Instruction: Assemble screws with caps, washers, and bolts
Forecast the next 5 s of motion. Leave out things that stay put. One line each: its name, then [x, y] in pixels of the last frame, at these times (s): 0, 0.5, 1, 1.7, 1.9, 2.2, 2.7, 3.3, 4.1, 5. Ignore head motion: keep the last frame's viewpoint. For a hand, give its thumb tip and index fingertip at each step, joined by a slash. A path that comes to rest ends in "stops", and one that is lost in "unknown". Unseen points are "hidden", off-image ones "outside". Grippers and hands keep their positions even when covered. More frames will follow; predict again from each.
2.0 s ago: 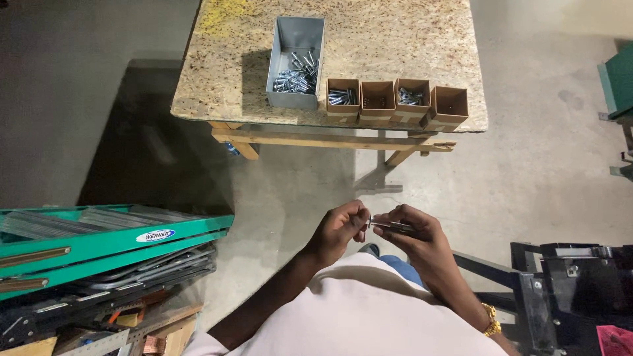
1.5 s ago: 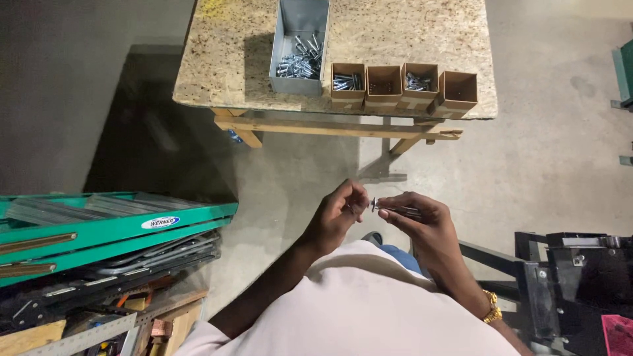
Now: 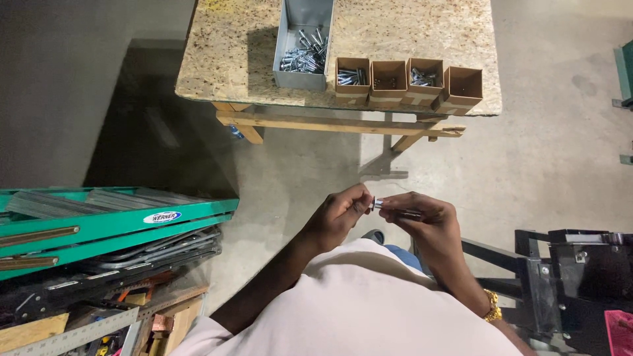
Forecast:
assembled metal sleeve anchor: [393, 208] [390, 205] [392, 206] [391, 202] [391, 203] [391, 202] [393, 193] [397, 182] [330, 108] hidden
left hand: [367, 194]/[369, 209] [366, 197]/[366, 205] [365, 193]/[364, 213] [366, 190]/[368, 201] [364, 188]/[364, 207] [368, 188]/[365, 202] [368, 183]/[368, 192] [383, 185]/[376, 174] [315, 101]/[318, 104] [340, 60]/[341, 70]
right hand: [386, 216]/[383, 203] [386, 203]/[382, 193] [381, 214]/[381, 201] [378, 210]/[380, 198] [381, 212]/[381, 201] [381, 210]/[380, 197] [381, 202]/[381, 189] [390, 194]/[391, 178] [444, 143]/[444, 132] [454, 178]/[451, 175]

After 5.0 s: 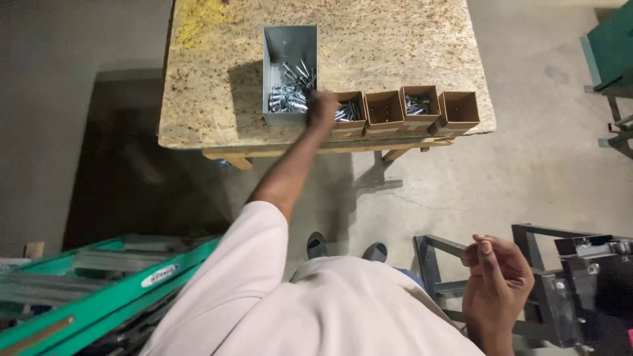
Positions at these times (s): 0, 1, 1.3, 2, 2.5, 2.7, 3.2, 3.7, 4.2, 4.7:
silver threaded bolt: hidden hidden hidden [552, 218] [579, 241] [568, 234] [565, 229] [520, 200] [463, 203] [452, 204]
slotted metal sleeve: hidden hidden hidden hidden hidden hidden hidden [485, 163] [441, 187] [444, 204]
left hand: [332, 97]/[335, 107] [332, 99]/[333, 99] [434, 160]/[431, 159] [414, 120]/[414, 128] [402, 113]/[399, 110] [398, 113]/[396, 112] [406, 102]/[403, 99] [466, 159]/[463, 149] [424, 185]/[422, 172] [439, 196]/[434, 181]
right hand: [484, 243]/[480, 238] [525, 231]/[512, 227] [507, 206]/[479, 186] [548, 218]/[525, 229] [578, 240]/[546, 245] [568, 234]/[535, 236] [565, 234]/[528, 233] [526, 209]/[498, 194] [466, 211]/[448, 198] [458, 212]/[443, 201]

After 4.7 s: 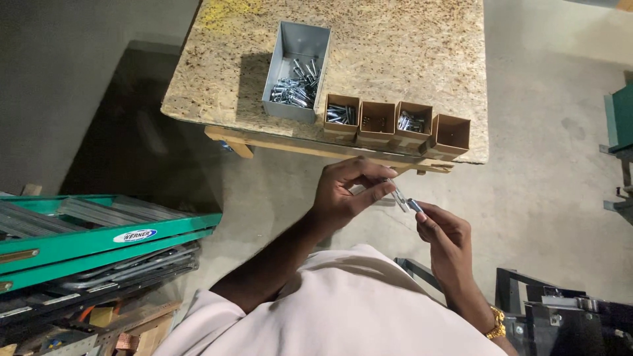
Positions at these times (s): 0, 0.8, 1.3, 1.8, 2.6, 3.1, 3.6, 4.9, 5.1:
silver threaded bolt: [415, 207] [448, 221] [468, 230] [521, 283] [547, 295] [551, 295] [550, 293] [453, 214] [425, 215]
slotted metal sleeve: [398, 196] [445, 223] [468, 237] [522, 290] [548, 301] [552, 301] [551, 300] hidden hidden
small metal washer: hidden hidden hidden hidden hidden hidden hidden [459, 213] [420, 207]
left hand: [393, 187]/[392, 173] [441, 224]/[446, 213] [432, 174]/[432, 171] [455, 134]/[451, 138] [434, 137]/[434, 139] [432, 138]/[432, 140] [432, 140]/[431, 140] [444, 222]/[455, 221] [410, 212]/[420, 208]
right hand: [418, 215]/[409, 203] [452, 208]/[416, 211] [473, 232]/[457, 217] [523, 288]/[512, 268] [549, 301]/[540, 280] [554, 301]/[543, 280] [552, 300]/[540, 279] [458, 217]/[446, 211] [431, 219]/[421, 204]

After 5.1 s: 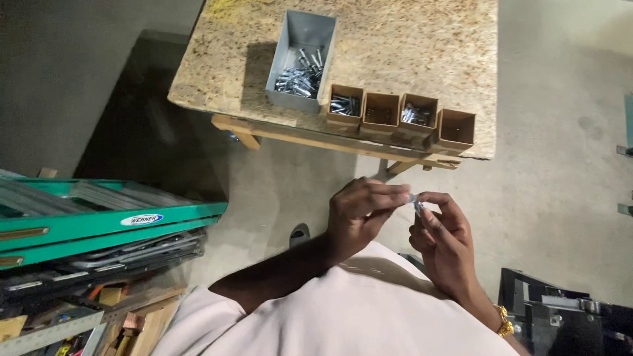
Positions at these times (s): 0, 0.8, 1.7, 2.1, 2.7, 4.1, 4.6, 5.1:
silver threaded bolt: [420, 209] [416, 200] [471, 239] [494, 259] [475, 243] [456, 216] [384, 203] [369, 215]
slotted metal sleeve: hidden [417, 211] hidden hidden hidden hidden [390, 204] hidden
small metal washer: [412, 199] [412, 193] [470, 237] [494, 258] [474, 242] [454, 216] [379, 201] [368, 215]
small hex nut: hidden hidden hidden hidden hidden [414, 145] [366, 195] [356, 207]
left hand: [403, 204]/[411, 200] [401, 218]/[409, 199] [385, 115]/[384, 118] [381, 111]/[382, 115] [382, 113]/[381, 116] [415, 154]/[416, 139] [363, 203]/[360, 188] [355, 215]/[351, 190]
right hand: [426, 213]/[417, 197] [427, 198]/[412, 188] [479, 238]/[465, 225] [504, 260]/[488, 253] [482, 244]/[468, 238] [459, 216]/[450, 206] [372, 207]/[370, 195] [375, 212]/[367, 210]

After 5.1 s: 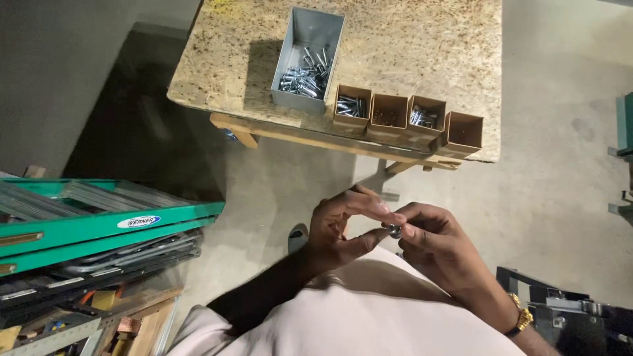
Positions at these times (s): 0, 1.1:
left hand: [391, 237]/[387, 212] [400, 250]/[384, 202]
right hand: [403, 229]/[393, 226] [414, 235]/[402, 231]

